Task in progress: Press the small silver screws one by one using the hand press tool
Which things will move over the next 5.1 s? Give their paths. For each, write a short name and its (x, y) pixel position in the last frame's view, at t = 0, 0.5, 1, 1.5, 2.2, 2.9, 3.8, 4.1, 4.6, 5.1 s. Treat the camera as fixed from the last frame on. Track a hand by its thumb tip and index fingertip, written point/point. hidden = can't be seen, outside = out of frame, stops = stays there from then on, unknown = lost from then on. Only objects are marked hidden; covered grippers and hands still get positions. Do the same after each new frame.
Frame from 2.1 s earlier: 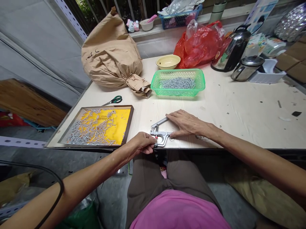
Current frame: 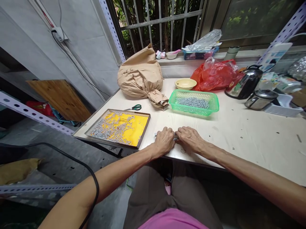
silver hand press pliers: (175, 137) (176, 138) (170, 138) (172, 140) (170, 139) (171, 141) (171, 139) (171, 139) (171, 140) (171, 142)
small silver screw: hidden hidden hidden hidden hidden hidden (140, 121) (160, 136) (162, 144) (162, 147)
left hand: (173, 140)/(173, 137) (176, 142)/(174, 137) (187, 155)/(184, 142) (166, 143)/(164, 143) (170, 98)/(169, 95) (129, 124)/(129, 126) (140, 123)/(140, 125) (161, 136)/(161, 137) (164, 143)/(162, 146) (164, 148)/(159, 150)
right hand: (178, 138)/(178, 137) (178, 141)/(177, 136) (181, 133)/(177, 129) (180, 129)/(177, 127) (182, 128)/(177, 126) (183, 131)/(177, 128) (180, 138)/(177, 135) (180, 144)/(178, 145) stops

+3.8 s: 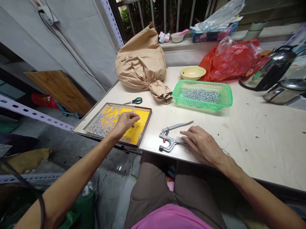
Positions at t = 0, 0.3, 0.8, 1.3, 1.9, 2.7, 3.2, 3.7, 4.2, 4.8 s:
silver hand press pliers: (173, 138) (174, 139) (173, 139) (173, 141) (173, 140) (172, 140) (172, 141) (182, 141) (181, 141) (171, 139)
small silver screw: (139, 118) (162, 136) (163, 143) (163, 147) (164, 146) (163, 147) (162, 149) hidden hidden hidden
left hand: (139, 120)/(139, 122) (162, 135)/(162, 136) (165, 143)/(163, 145) (165, 148)/(160, 150) (169, 149)/(161, 149) (168, 148)/(162, 150) (166, 147)/(161, 151) (181, 147)/(183, 134) (181, 144)/(178, 139) (197, 164)/(194, 152)
right hand: (183, 138)/(180, 134) (183, 145)/(181, 145) (184, 144)/(183, 145) (184, 145)/(182, 145) (185, 145)/(184, 146) (184, 151)/(180, 125) (184, 148)/(185, 135) (185, 151)/(186, 137) (184, 143)/(186, 141) (181, 127)/(180, 128)

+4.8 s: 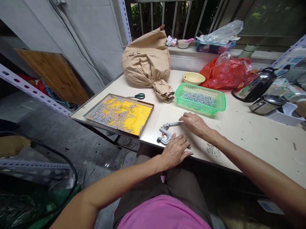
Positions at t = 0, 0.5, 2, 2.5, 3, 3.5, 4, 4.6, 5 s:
silver hand press pliers: (170, 132) (171, 132) (171, 132) (174, 133) (175, 132) (176, 133) (176, 133) (180, 132) (182, 133)
small silver screw: hidden hidden hidden (163, 133) (168, 137) (168, 138) (168, 140) hidden hidden
left hand: (193, 154)/(191, 145) (195, 159)/(190, 143) (143, 120)/(144, 123) (164, 132)/(161, 134) (169, 137)/(166, 141) (173, 141)/(165, 143) (171, 140)/(165, 142) (179, 140)/(180, 128) (183, 138)/(181, 130)
right hand: (180, 123)/(179, 124) (158, 132)/(158, 133) (178, 139)/(178, 141) (185, 136)/(183, 138) (186, 135)/(183, 137) (183, 139)/(182, 127) (182, 139)/(181, 125) (184, 141)/(184, 128) (185, 137)/(185, 131)

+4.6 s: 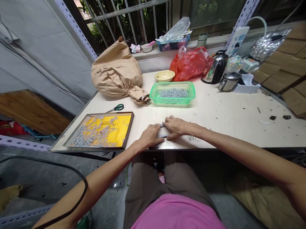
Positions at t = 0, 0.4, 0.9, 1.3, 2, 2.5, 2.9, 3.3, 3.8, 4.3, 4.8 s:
silver hand press pliers: (163, 132) (164, 132) (164, 132) (157, 136) (155, 139) (155, 139) (156, 139) (158, 135) stops
left hand: (163, 139)/(162, 127) (165, 136)/(163, 129) (166, 136)/(163, 131) (175, 146)/(175, 141) (132, 148)/(135, 147) (119, 143)/(120, 146) (122, 143)/(122, 145) (116, 144)/(119, 145) (150, 136)/(150, 138) (152, 138)/(150, 143) (151, 142)/(148, 146)
right hand: (167, 139)/(165, 127) (167, 135)/(167, 129) (166, 136)/(167, 131) (168, 123)/(167, 124) (143, 132)/(143, 134) (166, 110)/(165, 104) (163, 144)/(162, 141) (166, 140)/(166, 140) (166, 138)/(168, 139) (166, 137)/(168, 138) (164, 141)/(162, 128)

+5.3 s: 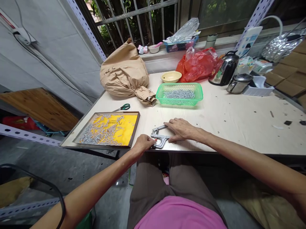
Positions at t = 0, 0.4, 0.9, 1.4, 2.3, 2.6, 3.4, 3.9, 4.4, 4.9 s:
left hand: (157, 141)/(152, 147) (158, 140)/(157, 136) (169, 143)/(169, 126) (169, 139)/(167, 135) (181, 154)/(180, 143) (174, 149)/(177, 145) (134, 127)/(134, 130) (130, 126)/(131, 128) (155, 137)/(153, 138) (161, 141)/(157, 144)
right hand: (169, 142)/(165, 125) (169, 141)/(164, 128) (175, 143)/(172, 130) (173, 138)/(174, 139) (155, 135)/(155, 137) (147, 138)/(147, 142) (168, 141)/(167, 139) (168, 139)/(170, 141) (174, 134)/(174, 136) (175, 135)/(174, 136)

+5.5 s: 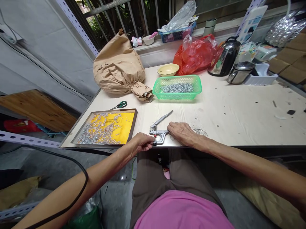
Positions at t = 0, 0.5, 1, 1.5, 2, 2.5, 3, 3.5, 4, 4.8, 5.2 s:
small silver screw: (155, 139) (156, 139) hidden hidden hidden hidden hidden (125, 127) hidden hidden hidden
right hand: (171, 131)/(170, 132) (171, 135)/(164, 116) (169, 134)/(171, 123) (171, 135)/(171, 125) (170, 132)/(173, 129) (172, 119)/(171, 119) (153, 140)/(155, 144) (129, 126)/(129, 127) (163, 114)/(162, 110) (169, 133)/(171, 135) (169, 132)/(169, 135)

